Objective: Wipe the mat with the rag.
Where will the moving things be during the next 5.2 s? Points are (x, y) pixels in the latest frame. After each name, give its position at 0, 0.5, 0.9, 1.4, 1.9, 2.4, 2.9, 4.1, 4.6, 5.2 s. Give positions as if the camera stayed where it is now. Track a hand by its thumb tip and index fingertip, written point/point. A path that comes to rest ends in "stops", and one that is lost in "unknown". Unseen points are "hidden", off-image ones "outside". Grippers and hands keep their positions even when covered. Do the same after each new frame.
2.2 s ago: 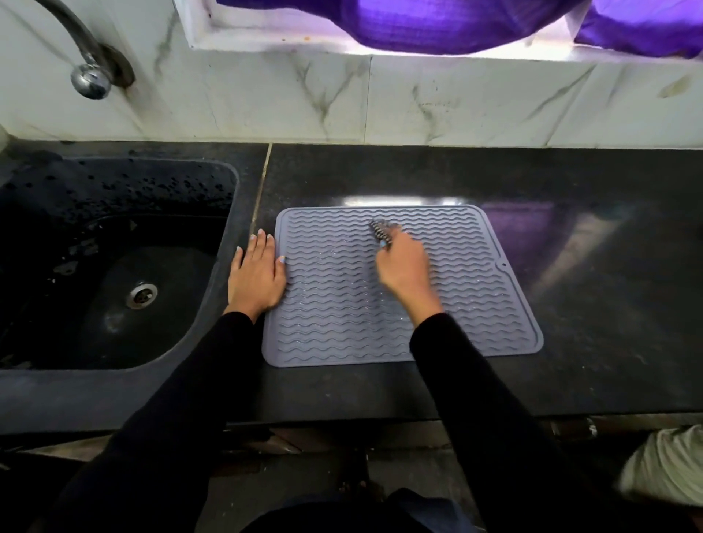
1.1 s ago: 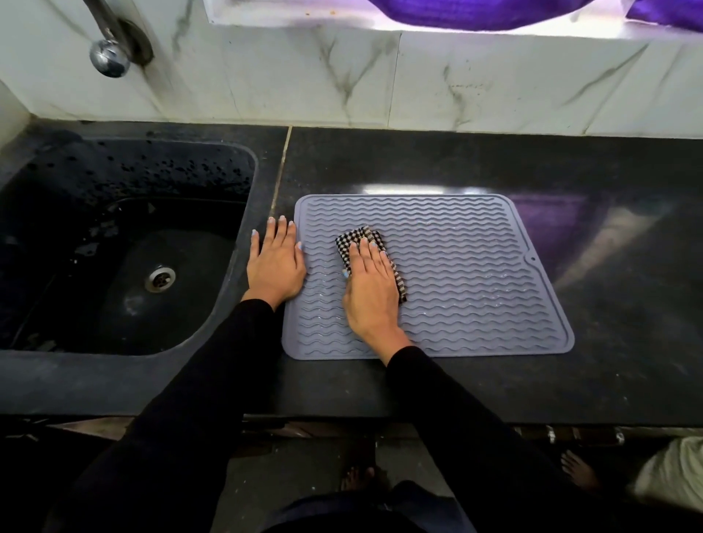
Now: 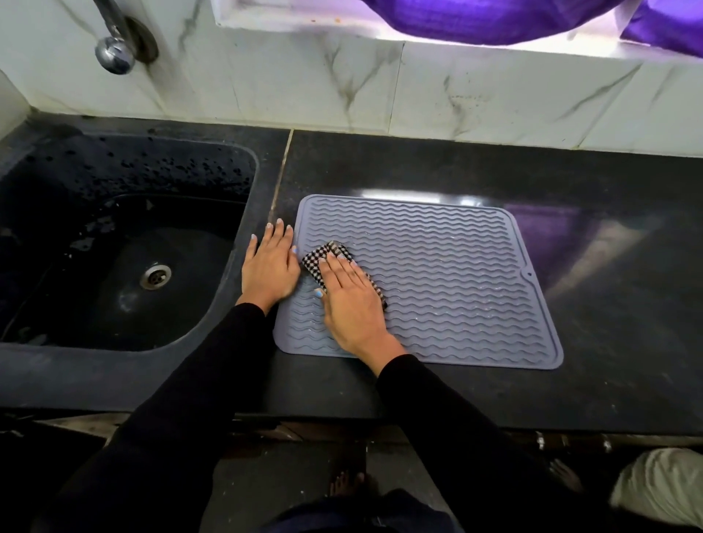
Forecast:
black and white checkered rag: (338, 268) (325, 255) (328, 265) (368, 269) (377, 274) (388, 279) (428, 252) (406, 280) (437, 265) (426, 271)
right hand: (321, 285)/(324, 254) (319, 272)/(324, 240) (313, 283)/(314, 252) (362, 284)/(369, 260) (378, 265)/(368, 272) (373, 300)/(381, 266) (430, 251)/(431, 237) (386, 301)/(398, 267) (449, 262)/(453, 247) (413, 287)/(421, 255)

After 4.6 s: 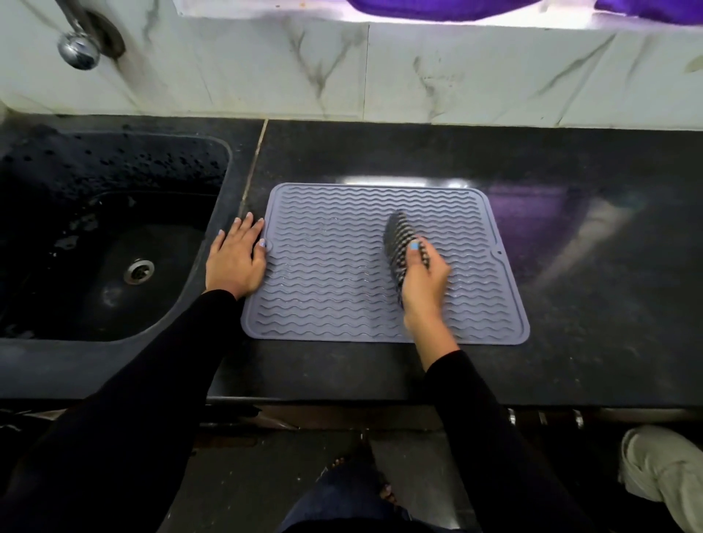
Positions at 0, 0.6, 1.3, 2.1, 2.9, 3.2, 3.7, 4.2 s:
black and white checkered rag: (402, 247) (393, 253) (434, 260) (450, 251) (476, 248) (475, 246) (463, 249) (486, 239)
right hand: (413, 244)/(418, 229) (380, 270)/(388, 239) (405, 271)/(428, 240) (421, 268)/(447, 236) (443, 258)/(469, 230) (445, 256)/(462, 228) (436, 262)/(459, 232) (500, 236)/(492, 225)

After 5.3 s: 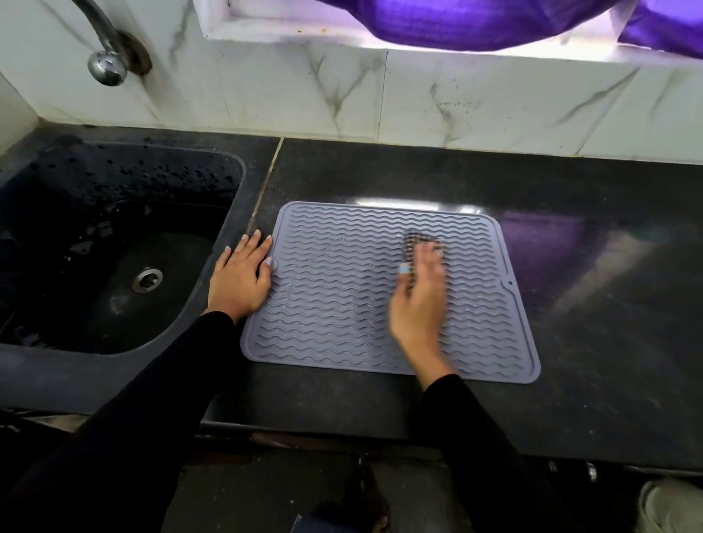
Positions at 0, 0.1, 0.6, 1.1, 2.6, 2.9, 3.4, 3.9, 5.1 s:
black and white checkered rag: (420, 252) (383, 273) (386, 263) (352, 270) (291, 279) (291, 272) (298, 275) (311, 261) (317, 242)
left hand: (265, 259)/(267, 236) (266, 259)/(267, 235) (265, 259)/(267, 235) (266, 259)/(266, 235) (252, 267)/(264, 236) (252, 268)/(265, 238) (259, 261)/(264, 238) (263, 261)/(266, 240) (268, 241)/(263, 214)
right hand: (400, 264)/(423, 238) (360, 290)/(376, 255) (393, 261)/(389, 246) (336, 290)/(343, 258) (275, 309)/(279, 275) (273, 298)/(274, 264) (282, 300)/(285, 262) (306, 259)/(312, 237) (295, 258)/(315, 227)

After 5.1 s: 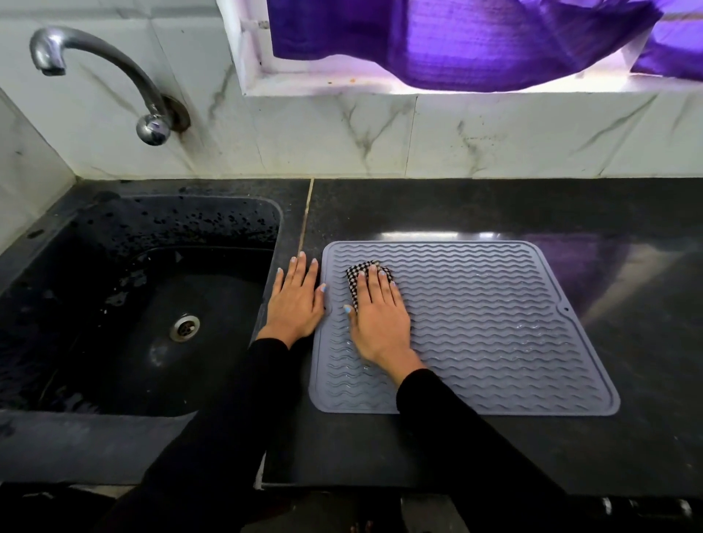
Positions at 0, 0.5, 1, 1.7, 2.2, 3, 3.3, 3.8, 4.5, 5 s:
black and white checkered rag: (370, 282) (399, 265) (356, 278) (390, 275) (424, 235) (438, 264) (447, 258) (463, 256) (434, 256) (425, 272)
left hand: (319, 283)/(310, 257) (325, 277)/(314, 254) (324, 277)/(312, 254) (325, 277)/(313, 254) (328, 277)/(313, 254) stops
right hand: (350, 300)/(366, 267) (403, 245)/(392, 247) (337, 295)/(351, 262) (374, 286)/(386, 263) (428, 237)/(421, 238) (450, 245)/(437, 245) (441, 270)/(443, 251) (469, 238)/(457, 239) (429, 273)/(421, 250) (418, 282)/(406, 247)

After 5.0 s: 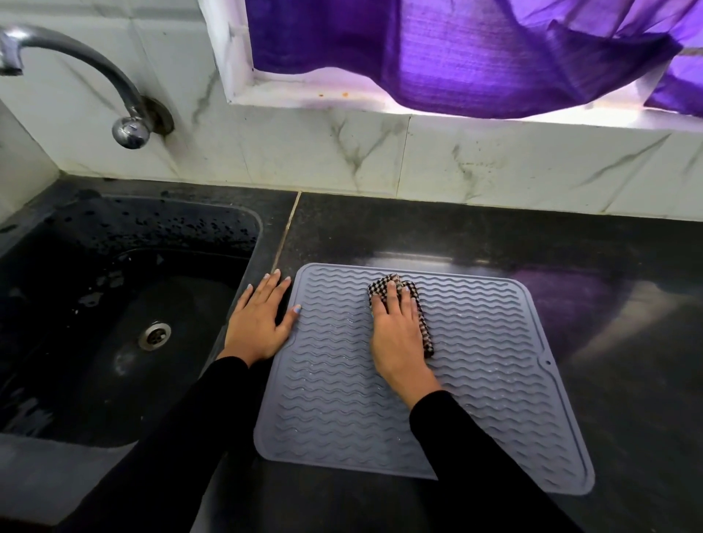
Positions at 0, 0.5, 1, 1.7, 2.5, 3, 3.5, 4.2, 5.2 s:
black and white checkered rag: (400, 308) (377, 280) (376, 299) (373, 325) (346, 320) (357, 296) (348, 330) (419, 320) (429, 292)
right hand: (391, 317)/(382, 278) (380, 301)/(375, 270) (359, 319)/(358, 281) (361, 338)/(354, 300) (346, 332)/(329, 298) (357, 308)/(352, 279) (370, 353)/(331, 320) (410, 331)/(413, 289) (416, 303)/(416, 299)

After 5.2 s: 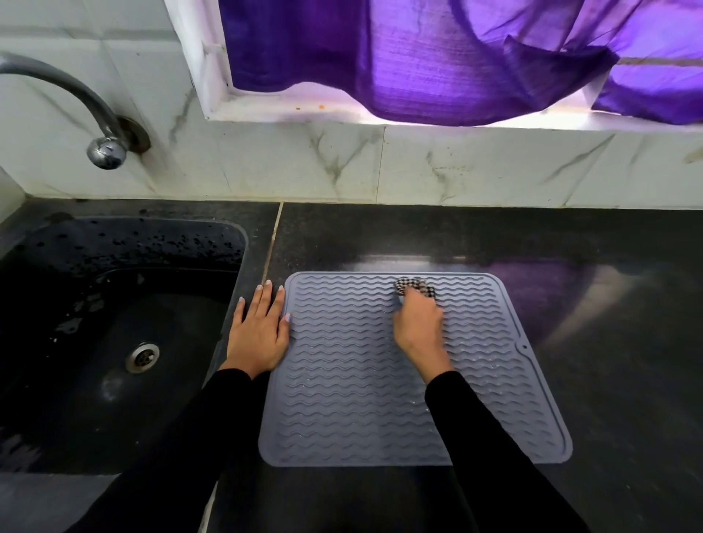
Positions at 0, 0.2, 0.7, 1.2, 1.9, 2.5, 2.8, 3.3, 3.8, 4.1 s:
black and white checkered rag: (415, 291) (394, 306) (431, 305) (429, 266) (424, 290) (440, 320) (424, 295) (409, 326) (411, 312) (430, 313)
right hand: (404, 302)/(404, 299) (400, 286)/(390, 285) (418, 312)/(423, 278) (435, 272)/(432, 259) (425, 306)/(412, 283) (418, 326)/(426, 294) (428, 302)/(423, 291) (434, 311)/(432, 295) (397, 328)/(407, 298) (445, 290)/(430, 291)

